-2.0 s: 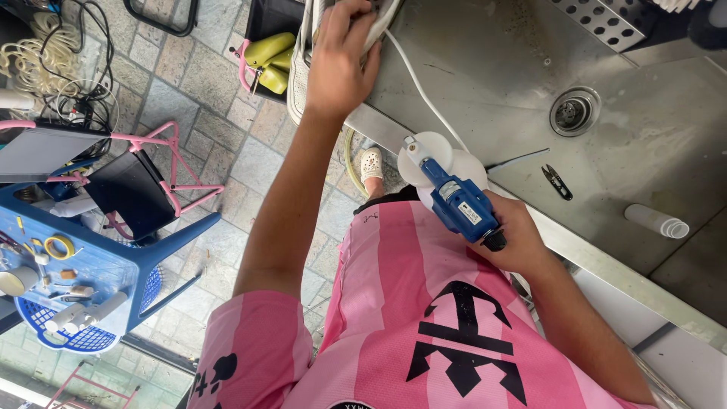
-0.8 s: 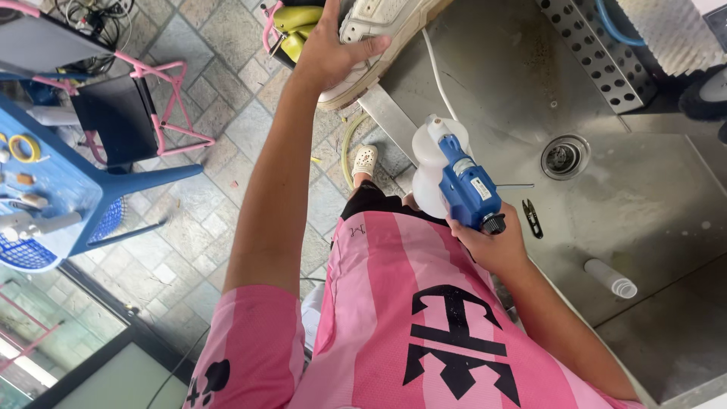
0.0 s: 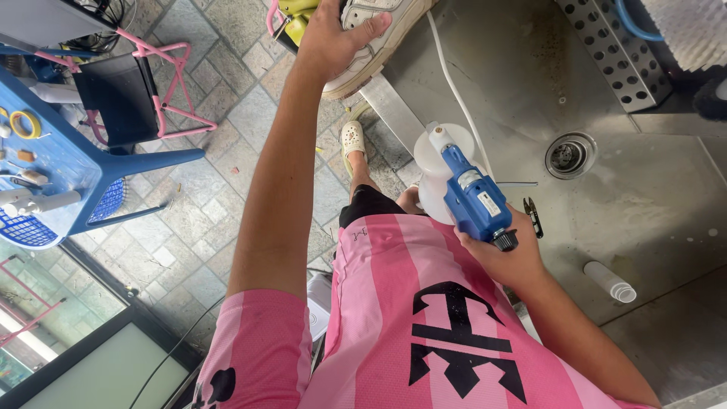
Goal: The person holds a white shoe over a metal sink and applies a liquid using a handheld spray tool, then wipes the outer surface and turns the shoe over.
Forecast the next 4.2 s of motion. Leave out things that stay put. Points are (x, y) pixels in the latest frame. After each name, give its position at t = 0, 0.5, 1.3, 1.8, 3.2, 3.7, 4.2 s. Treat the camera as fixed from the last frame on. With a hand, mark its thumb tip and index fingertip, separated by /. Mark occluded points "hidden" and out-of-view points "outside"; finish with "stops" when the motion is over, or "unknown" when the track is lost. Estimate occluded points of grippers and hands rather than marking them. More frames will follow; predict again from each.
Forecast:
blue spray gun with white bottle: (469, 193) (470, 185) (466, 186) (457, 188) (453, 188) stops
left hand: (388, 23)/outside (389, 25)/outside (392, 25)/outside (393, 26)/outside (394, 23)/(366, 3) (394, 23)/(364, 5) (399, 29)/outside
right hand: (460, 233)/(465, 211) (463, 226)/(469, 204) (459, 227)/(465, 210) (452, 229)/(460, 206) (449, 227)/(456, 207) (449, 226)/(456, 206) (449, 224)/(458, 197)

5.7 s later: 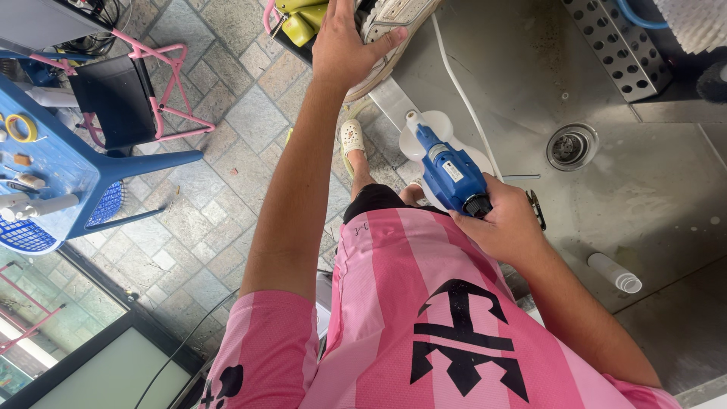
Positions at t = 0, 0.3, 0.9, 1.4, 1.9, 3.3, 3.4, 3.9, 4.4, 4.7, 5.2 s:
white sneaker: (390, 18) (376, 15) (361, 12) outside outside outside outside outside outside outside outside
blue spray gun with white bottle: (448, 170) (455, 178) (483, 176) (722, 236) (697, 352) (511, 206) (483, 205) (451, 180) (459, 175) (460, 176) (453, 180)
left hand: (406, 36)/outside (384, 12)/outside outside (324, 16)/(342, 17) outside (368, 18)/outside (376, 13)/outside (388, 8)/outside (376, 7)/outside stops
right hand: (453, 212)/(464, 191) (458, 219)/(465, 190) (481, 223)/(478, 198) (649, 314)/(656, 284) (649, 370)/(660, 355) (492, 260)/(495, 235) (472, 251)/(477, 228) (450, 229)/(457, 200) (458, 223)/(462, 197) (461, 223)/(465, 193) (455, 226)/(458, 197)

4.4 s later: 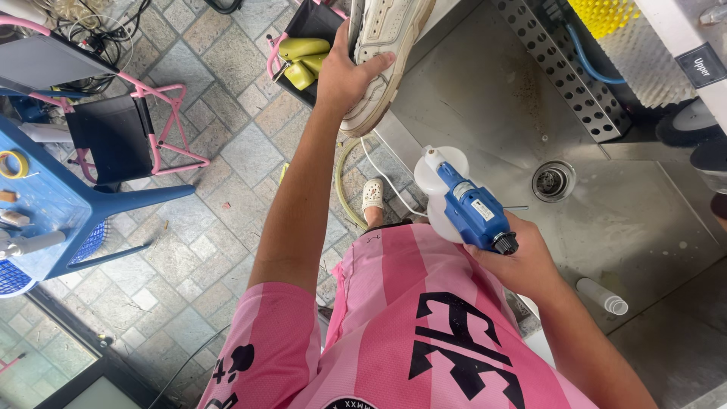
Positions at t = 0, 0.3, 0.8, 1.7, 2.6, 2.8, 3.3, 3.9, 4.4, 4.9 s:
white sneaker: (385, 41) (384, 46) (384, 49) (383, 49) (383, 49) (381, 49) (380, 49) (381, 51) (367, 62) (395, 81)
blue spray gun with white bottle: (468, 204) (469, 206) (463, 209) (461, 208) (460, 208) (461, 206) (459, 204) (463, 204) (480, 215) (484, 221)
left hand: (389, 59)/(353, 21) (389, 61)/(354, 20) (391, 63)/(354, 21) (390, 62)/(353, 21) (389, 62)/(352, 21) (388, 61)/(351, 20) (387, 61)/(350, 21) (389, 62)/(352, 21) (348, 59)/(365, 63) (379, 89)/(377, 84)
right hand: (470, 249)/(472, 225) (472, 250)/(474, 221) (467, 252)/(468, 224) (466, 251)/(468, 226) (465, 251)/(467, 222) (464, 249)/(466, 219) (462, 247)/(466, 221) (461, 245)/(470, 222) (477, 262)/(476, 240) (478, 264)/(476, 243)

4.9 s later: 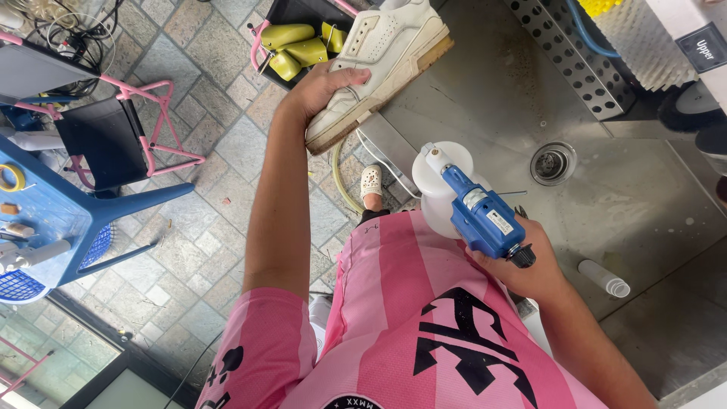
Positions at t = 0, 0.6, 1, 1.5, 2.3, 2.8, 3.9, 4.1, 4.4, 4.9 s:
white sneaker: (381, 68) (363, 46) (361, 44) (358, 45) (359, 44) stops
blue spray gun with white bottle: (477, 209) (475, 213) (471, 207) (467, 199) (462, 199) (454, 206) (454, 207) (449, 211) stops
left hand: (364, 78)/(363, 73) (372, 56)/(327, 0) (376, 33)/outside (366, 31)/(342, 0) (367, 32)/(343, 4) (367, 29)/(343, 5) (368, 28)/(338, 1) (370, 27)/(337, 4) (370, 28)/(340, 6) (372, 21)/(340, 3)
right hand: (473, 254)/(470, 231) (474, 253)/(477, 232) (467, 248)/(467, 225) (465, 243)/(465, 221) (461, 244)/(462, 225) (454, 247)/(458, 224) stops

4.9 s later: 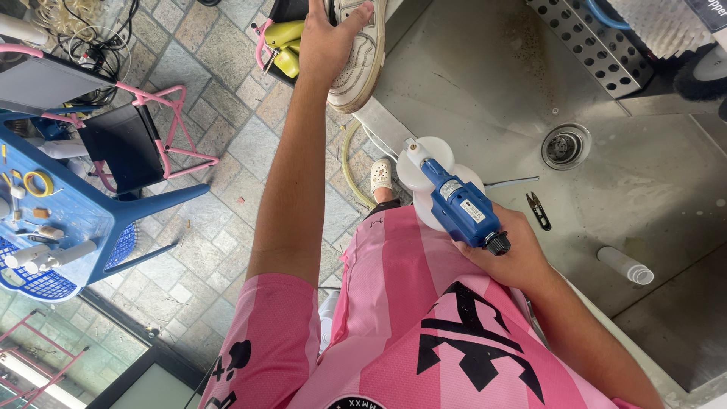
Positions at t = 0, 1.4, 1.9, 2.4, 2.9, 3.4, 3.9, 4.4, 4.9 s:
white sneaker: (357, 28) (366, 30) (369, 31) (367, 28) (378, 48) (387, 13) stops
blue spray gun with white bottle: (454, 201) (482, 211) (483, 219) (487, 220) (492, 221) (516, 197) (513, 197) (510, 195) (502, 195)
left hand: (367, 9)/outside (397, 50)/outside (336, 85)/(363, 43) (358, 110)/(367, 64) (386, 127)/(379, 80) (409, 76)/(394, 25) stops
right hand: (458, 241)/(460, 216) (482, 250)/(482, 228) (482, 261)/(486, 236) (484, 261)/(490, 238) (489, 260)/(493, 237) (498, 248)/(502, 226) (496, 248)/(500, 227) (494, 244)/(496, 226) (486, 243)/(486, 221)

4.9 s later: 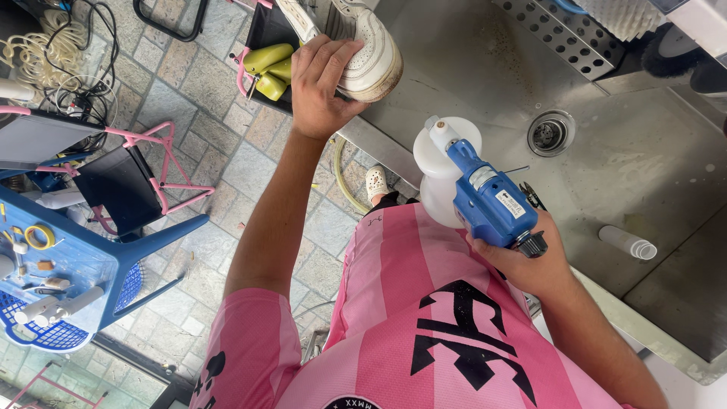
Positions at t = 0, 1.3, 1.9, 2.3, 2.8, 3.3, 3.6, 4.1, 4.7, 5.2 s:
white sneaker: (346, 31) (348, 30) (344, 23) (326, 47) (328, 46) (334, 44) (333, 39) stops
blue spray gun with white bottle: (483, 191) (476, 193) (504, 186) (503, 187) (504, 192) (501, 188) (503, 187) (496, 185) (493, 183) (490, 183)
left hand: (379, 87)/(358, 42) (377, 88)/(362, 40) (376, 83)/(372, 27) (389, 97)/(383, 44) (381, 111)/(386, 47) (348, 93)/(373, 52) (337, 66)/(351, 33) (344, 73)/(346, 37) stops
right hand: (474, 240)/(471, 218) (469, 241)/(471, 220) (489, 237)/(493, 216) (488, 237)/(491, 220) (489, 236)/(493, 222) (489, 236)/(492, 221) (488, 234)/(493, 215) (483, 231)/(488, 214) (479, 228)/(487, 207) (477, 230)/(482, 211)

